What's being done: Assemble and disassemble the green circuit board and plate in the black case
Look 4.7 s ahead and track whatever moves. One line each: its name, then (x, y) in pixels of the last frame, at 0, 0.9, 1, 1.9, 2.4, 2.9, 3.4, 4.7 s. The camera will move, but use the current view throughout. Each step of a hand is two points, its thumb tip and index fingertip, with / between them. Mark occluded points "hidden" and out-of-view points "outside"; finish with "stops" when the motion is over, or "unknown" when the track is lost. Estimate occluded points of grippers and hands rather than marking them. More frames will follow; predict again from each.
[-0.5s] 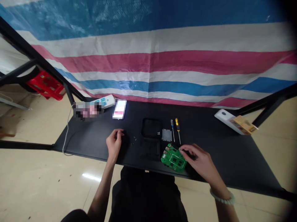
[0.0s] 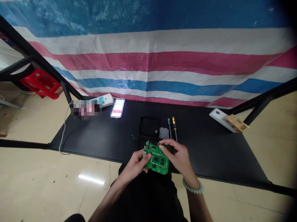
green circuit board: (156, 158) (166, 149) (166, 150) (162, 149) (159, 149) (159, 150) (155, 144) (155, 148)
black case shell: (148, 126) (148, 127) (148, 126) (148, 144) (153, 146) (157, 147) (154, 144) (154, 148)
left hand: (152, 155)/(151, 163) (142, 121)/(139, 121) (142, 122)/(140, 121) (141, 134)/(142, 135) (146, 137)/(149, 134) (150, 138)/(153, 133) (149, 139)/(146, 131) (150, 143)/(148, 133)
right hand: (160, 145)/(159, 144) (174, 150)/(172, 149) (175, 149)/(172, 150) unknown

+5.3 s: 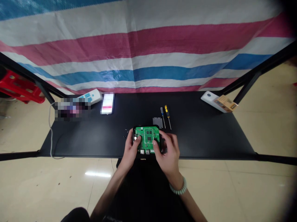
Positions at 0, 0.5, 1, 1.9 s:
green circuit board: (147, 140) (149, 141) (150, 137) (130, 114)
black case shell: (146, 139) (149, 141) (150, 137) (130, 114)
left hand: (138, 135)/(136, 128) (144, 138)/(141, 127) (149, 150)/(139, 125) (129, 112)/(126, 112)
right hand: (155, 141)/(159, 129) (156, 140)/(156, 136) (158, 137)/(157, 135) (169, 131)/(167, 127)

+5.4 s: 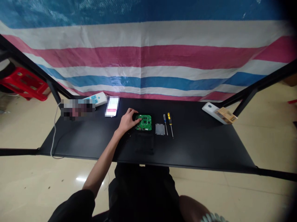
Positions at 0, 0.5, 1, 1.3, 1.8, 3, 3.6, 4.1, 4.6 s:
left hand: (140, 119)/(138, 113) (140, 119)/(138, 113) (133, 110)/(133, 108) (132, 107)/(133, 108) (137, 110)/(137, 110) (139, 112)/(139, 113) (139, 113)/(139, 114) (138, 112)/(139, 113) (141, 116)/(140, 113)

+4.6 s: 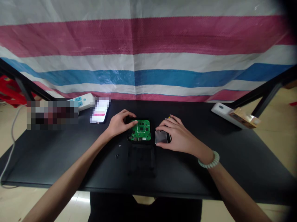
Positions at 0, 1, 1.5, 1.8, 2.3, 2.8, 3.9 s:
yellow and black screwdriver: (171, 119) (171, 119) (171, 119) (171, 119) (174, 130) (179, 129) (168, 133)
right hand: (158, 143)/(155, 132) (158, 131)/(154, 133) (169, 119)/(166, 118) (169, 119)/(173, 112) (172, 118)/(170, 117) (174, 115)/(171, 114) (171, 118)/(170, 115)

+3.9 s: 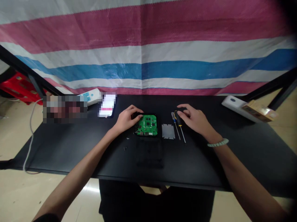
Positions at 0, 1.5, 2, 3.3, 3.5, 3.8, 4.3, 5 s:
square metal plate: (168, 131) (168, 131) (167, 130) (171, 125) (179, 117) (179, 117) (170, 126) (168, 132)
left hand: (141, 116)/(143, 113) (140, 113)/(143, 113) (140, 113)/(143, 113) (142, 115)/(143, 113) (142, 114)/(143, 113) (145, 118)/(144, 113) (147, 124)/(144, 113) (151, 125)/(145, 113)
right hand: (179, 112)/(178, 109) (167, 136)/(166, 126) (167, 136)/(164, 126) (172, 119)/(172, 119) (180, 111)/(181, 110) (179, 113)/(176, 109) (168, 124)/(167, 112) (166, 128)/(163, 125)

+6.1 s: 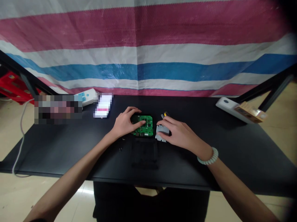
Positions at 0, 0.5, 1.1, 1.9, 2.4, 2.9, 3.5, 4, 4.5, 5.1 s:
square metal plate: (162, 133) (166, 137) (161, 179) (144, 216) outside outside (177, 213) (163, 158) (150, 153) (146, 152)
left hand: (144, 122)/(142, 113) (138, 113)/(138, 112) (155, 172)/(152, 180) outside unknown
right hand: (159, 132)/(157, 125) (162, 132)/(162, 130) (160, 158)/(154, 159) outside/(146, 196) outside/(143, 205) outside (179, 221)/(184, 202) (166, 164)/(167, 149) (153, 160)/(152, 143) (149, 160)/(148, 143)

